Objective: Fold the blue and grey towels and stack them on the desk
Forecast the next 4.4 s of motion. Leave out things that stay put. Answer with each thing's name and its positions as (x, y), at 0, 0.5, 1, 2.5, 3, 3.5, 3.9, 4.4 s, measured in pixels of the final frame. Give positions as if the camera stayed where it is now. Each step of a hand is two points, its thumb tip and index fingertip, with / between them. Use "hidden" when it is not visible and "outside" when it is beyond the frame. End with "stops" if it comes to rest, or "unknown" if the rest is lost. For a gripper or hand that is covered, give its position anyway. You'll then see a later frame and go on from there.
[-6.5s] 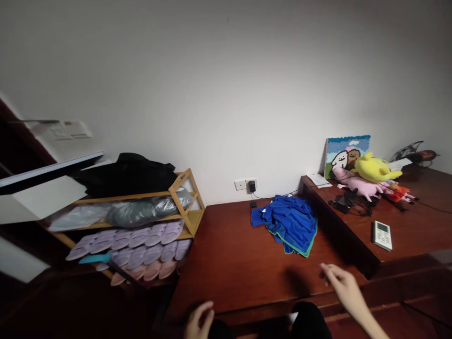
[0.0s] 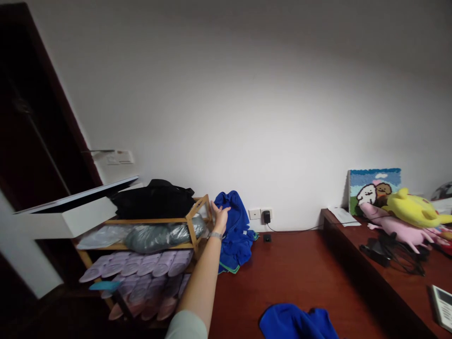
plain blue towel: hidden hidden outside outside outside (273, 303) (274, 317) (278, 334)

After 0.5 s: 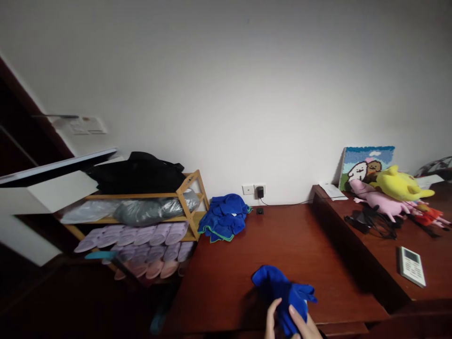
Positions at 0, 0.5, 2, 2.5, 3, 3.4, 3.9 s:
plain blue towel: hidden (273, 309) outside (272, 318) (264, 265) (264, 275) (266, 287)

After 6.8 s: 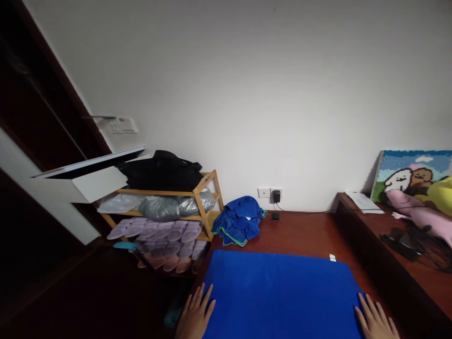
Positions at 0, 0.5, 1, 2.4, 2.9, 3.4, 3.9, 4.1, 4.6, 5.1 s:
left hand: (213, 302)/(211, 284) (230, 268)/(230, 254) (228, 268)/(228, 253) (228, 261)/(229, 250) (223, 286)/(224, 269) (223, 290)/(222, 271) (220, 291)/(218, 273) (219, 301)/(219, 281) (218, 300)/(217, 280) unknown
right hand: (352, 323)/(343, 302) (276, 267)/(276, 254) (338, 275)/(340, 261) (343, 279)/(346, 265) (265, 286)/(266, 268) (297, 302)/(298, 282) (345, 310)/(345, 285) (288, 307)/(288, 284) (291, 316)/(292, 291) (346, 320)/(344, 298)

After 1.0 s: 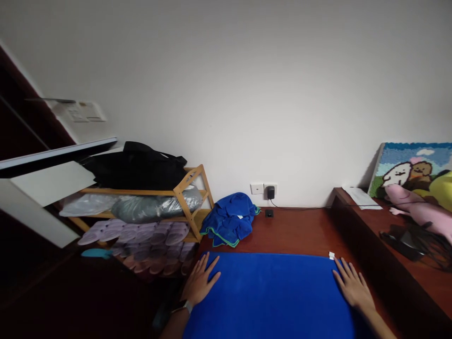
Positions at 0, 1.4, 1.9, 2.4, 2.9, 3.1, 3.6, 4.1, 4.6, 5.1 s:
plain blue towel: (272, 298) (274, 300) (278, 306) (276, 309) (275, 310) (276, 308) (274, 307) (273, 304) (273, 298) (273, 295)
left hand: (217, 273)/(218, 256) (218, 265)/(219, 252) (212, 293)/(213, 275) (212, 298)/(210, 277) (208, 299)/(207, 279) (207, 311)/(207, 288) (206, 309)/(206, 288) unknown
right hand: (334, 274)/(335, 259) (339, 278)/(341, 263) (258, 294)/(259, 272) (292, 308)/(293, 284) (343, 314)/(342, 286) (282, 315)/(283, 289) (286, 325)/(287, 296) (343, 323)/(341, 298) (275, 279)/(277, 261) (323, 269)/(325, 255)

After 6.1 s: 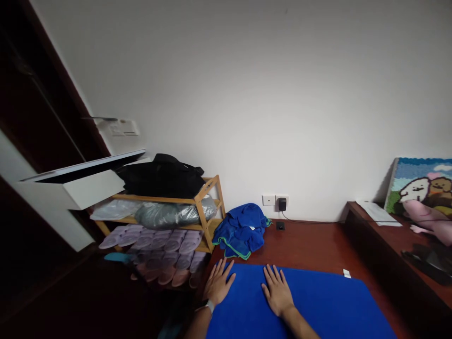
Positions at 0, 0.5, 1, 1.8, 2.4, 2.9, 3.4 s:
plain blue towel: (292, 304) (287, 308) (289, 314) (293, 321) (288, 319) (289, 323) (292, 322)
left hand: (234, 272)/(233, 259) (232, 272)/(229, 258) (228, 271)/(226, 259) (244, 290)/(246, 274) (221, 299)/(222, 281) outside/(327, 338) (206, 337)/(204, 312)
right hand: (262, 281)/(264, 266) (340, 292)/(342, 276) (360, 296)/(361, 281) (263, 294)/(264, 277) (360, 304)/(363, 289) outside/(331, 317) outside/(332, 317)

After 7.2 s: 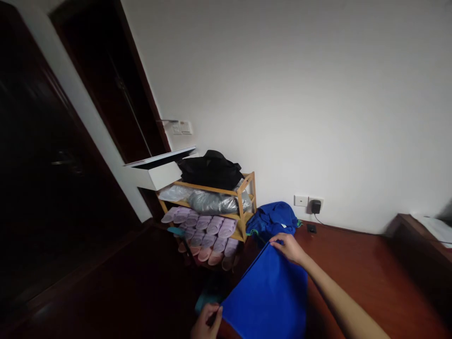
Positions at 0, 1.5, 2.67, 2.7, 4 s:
plain blue towel: (270, 296) outside (329, 315) (329, 314) (314, 312)
left hand: (221, 305)/(219, 311) (313, 302)/(295, 286) (301, 270)/(308, 268) (306, 273)/(312, 270) (279, 270)/(279, 258)
right hand: (271, 242)/(269, 243) outside (354, 277)/(347, 276) (355, 277)/(347, 275) outside

